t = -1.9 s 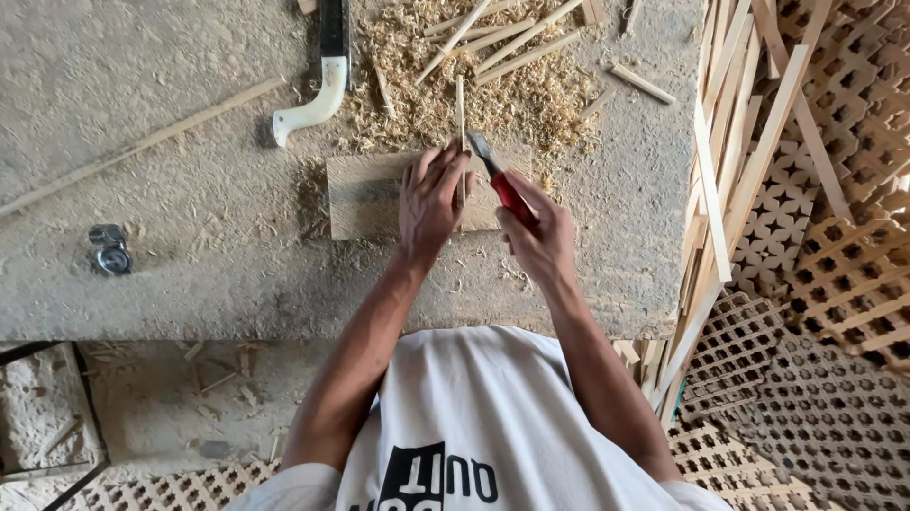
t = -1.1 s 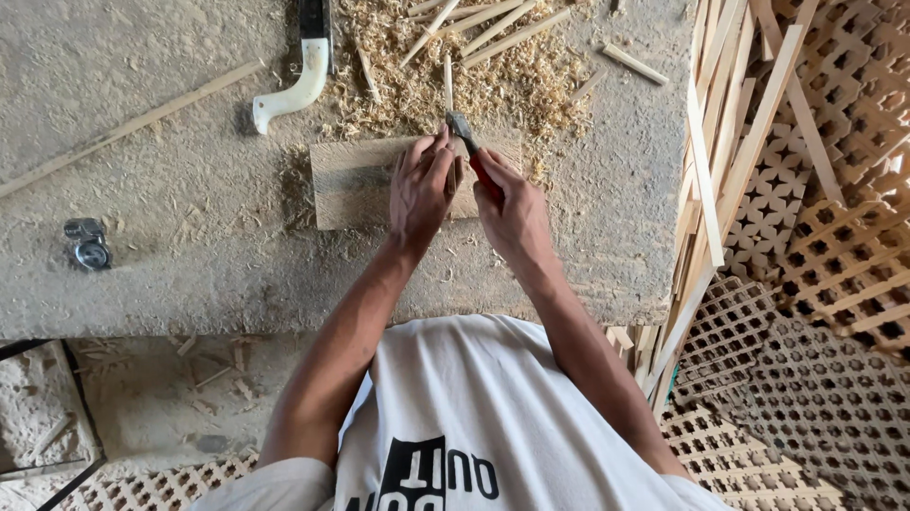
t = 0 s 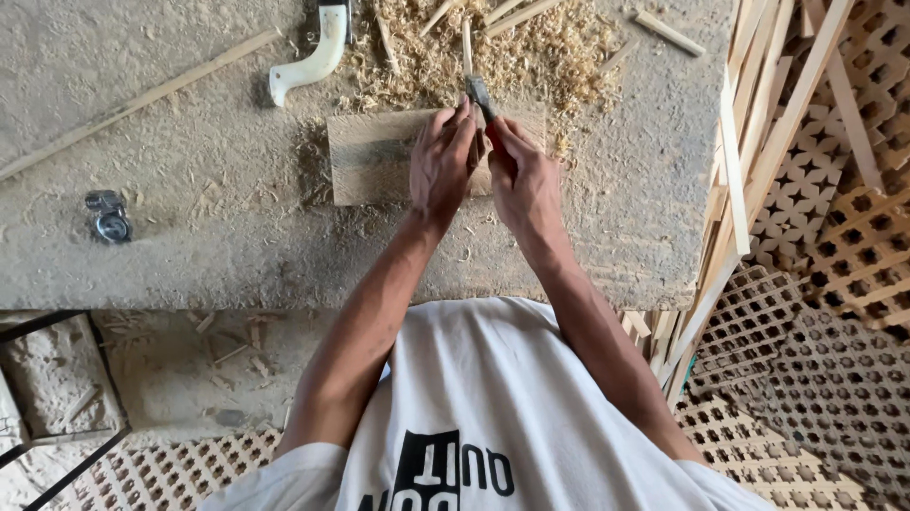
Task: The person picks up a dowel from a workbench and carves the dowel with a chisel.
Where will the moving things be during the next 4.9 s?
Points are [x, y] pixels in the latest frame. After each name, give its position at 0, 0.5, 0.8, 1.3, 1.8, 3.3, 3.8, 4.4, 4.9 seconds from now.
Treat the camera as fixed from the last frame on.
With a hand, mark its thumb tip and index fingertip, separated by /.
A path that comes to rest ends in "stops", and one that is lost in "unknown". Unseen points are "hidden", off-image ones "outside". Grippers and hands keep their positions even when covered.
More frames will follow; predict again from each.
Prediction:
left hand: [476, 128]/[469, 125] [469, 125]/[464, 99] [474, 128]/[463, 103] [474, 128]/[468, 111] [474, 129]/[465, 104] [478, 131]/[468, 129] stops
right hand: [494, 157]/[492, 120] [500, 151]/[499, 117] [499, 158]/[494, 122] [501, 148]/[492, 112] [502, 155]/[499, 119] [504, 154]/[498, 116] [506, 150]/[502, 114] [501, 148]/[497, 116] [501, 137]/[497, 107]

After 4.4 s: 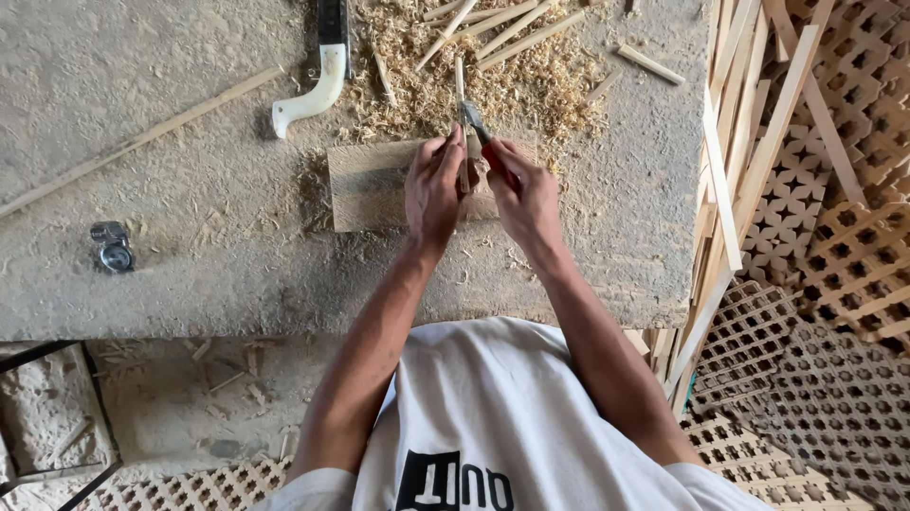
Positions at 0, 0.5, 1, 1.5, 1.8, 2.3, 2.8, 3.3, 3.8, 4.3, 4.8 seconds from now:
red-handled chisel: [488, 148] [489, 139] [484, 145] [485, 147] [477, 130] [486, 141] [486, 146] [482, 139] stops
right hand: [494, 177]/[490, 147] [495, 166]/[490, 138] [489, 176]/[486, 145] [495, 180]/[490, 147] [487, 165]/[478, 127] [492, 173]/[489, 141] [487, 174]/[485, 141] [484, 166]/[480, 131] [482, 170]/[477, 130] [478, 181]/[473, 138] [476, 176]/[472, 134]

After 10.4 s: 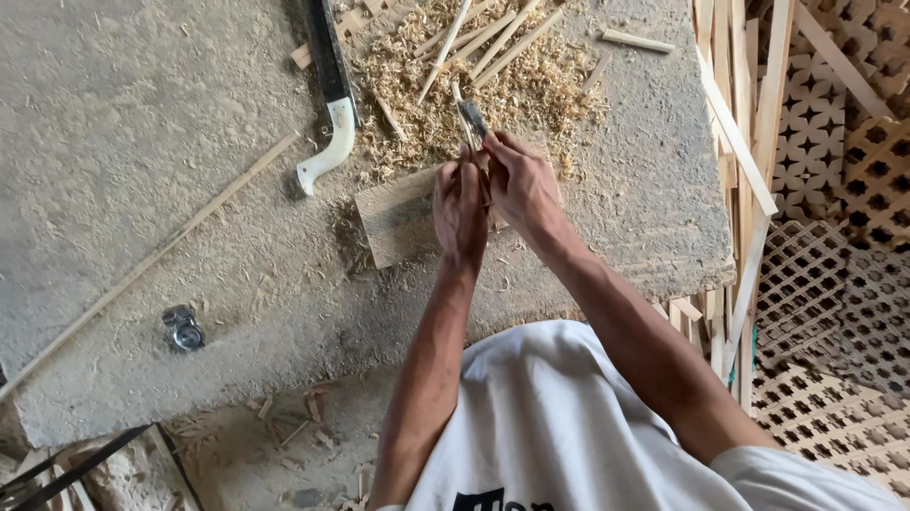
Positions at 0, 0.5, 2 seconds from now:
red-handled chisel: [488, 141] [479, 141] [527, 233]
short wooden dowel: [469, 141] [468, 142] [465, 175]
left hand: [476, 174]/[470, 184] [478, 175]/[473, 185] [442, 107]/[413, 68]
right hand: [493, 167]/[481, 136] [489, 172]/[472, 137] [542, 264]/[533, 228]

